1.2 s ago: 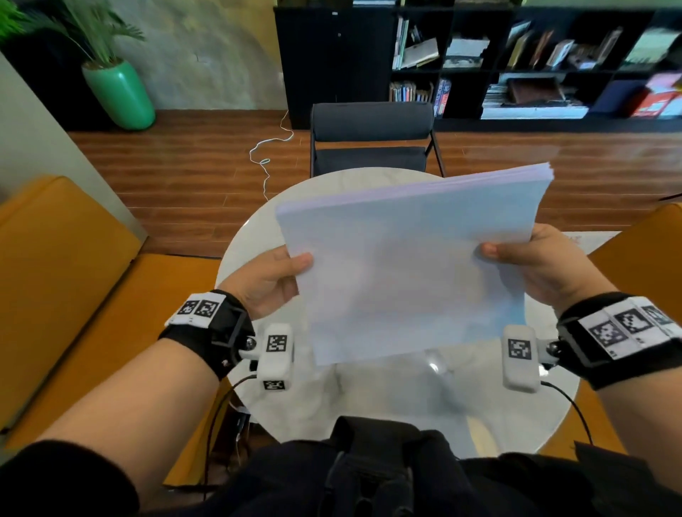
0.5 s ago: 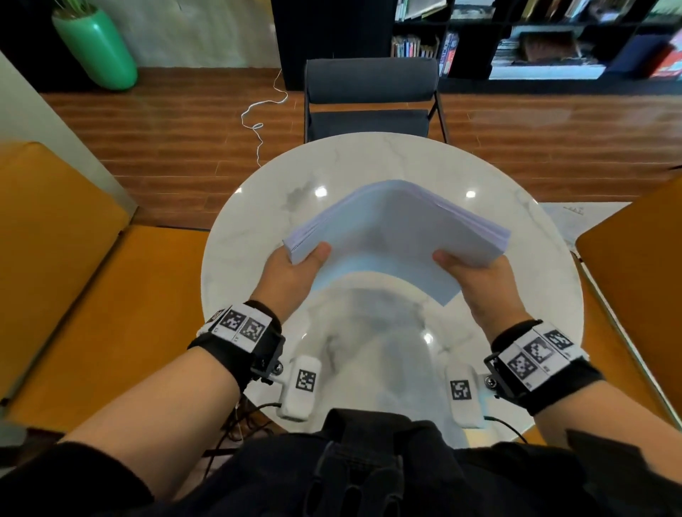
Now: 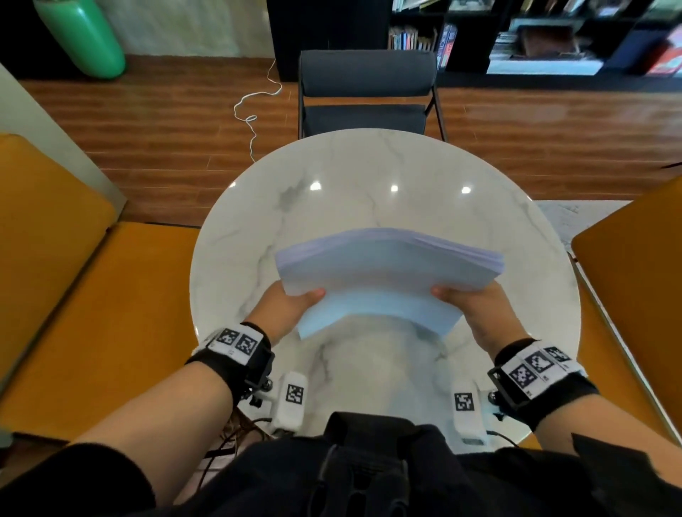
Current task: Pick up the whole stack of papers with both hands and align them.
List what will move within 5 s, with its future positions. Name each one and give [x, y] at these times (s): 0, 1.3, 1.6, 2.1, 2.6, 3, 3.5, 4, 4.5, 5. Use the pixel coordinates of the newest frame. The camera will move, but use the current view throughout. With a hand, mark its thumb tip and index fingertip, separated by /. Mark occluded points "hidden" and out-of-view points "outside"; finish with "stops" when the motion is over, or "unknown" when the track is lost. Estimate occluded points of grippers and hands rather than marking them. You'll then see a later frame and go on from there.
stack of white paper: [384, 277] [392, 263] [380, 277] [379, 275] [379, 279] [381, 253] [391, 278] [381, 288] [373, 278] [380, 286]
left hand: [323, 287]/[323, 275] [331, 244]/[339, 227] [333, 258]/[337, 249] [336, 272]/[338, 265] [333, 294]/[334, 286] [314, 255]/[314, 260] [303, 236]/[296, 240] [308, 267]/[321, 250] [308, 278]/[309, 270] [312, 289]/[312, 286]
right hand: [434, 292]/[438, 274] [443, 262]/[433, 236] [417, 282]/[417, 255] [413, 284]/[419, 263] [409, 305]/[413, 286] [447, 244]/[448, 230] [439, 252]/[440, 243] [453, 276]/[439, 252] [425, 296]/[429, 276] [426, 307]/[431, 292]

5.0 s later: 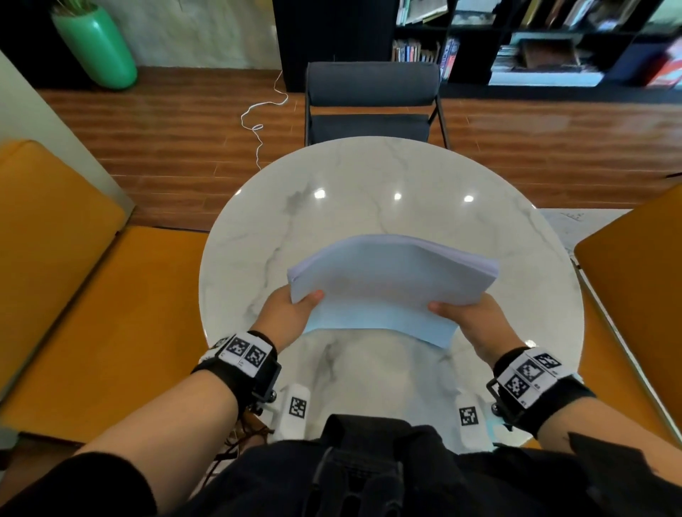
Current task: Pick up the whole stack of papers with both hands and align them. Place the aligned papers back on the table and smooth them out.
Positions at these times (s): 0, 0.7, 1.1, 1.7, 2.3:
stack of white paper: [386, 286] [386, 269] [380, 285] [372, 285] [372, 285]
left hand: [320, 288]/[320, 285] [336, 213]/[331, 177] [335, 269]/[314, 232] [330, 271]/[313, 239] [336, 275]/[335, 235]
right hand: [431, 307]/[435, 292] [435, 251]/[433, 252] [428, 269]/[439, 285] [404, 281]/[416, 268] [408, 281]/[415, 243]

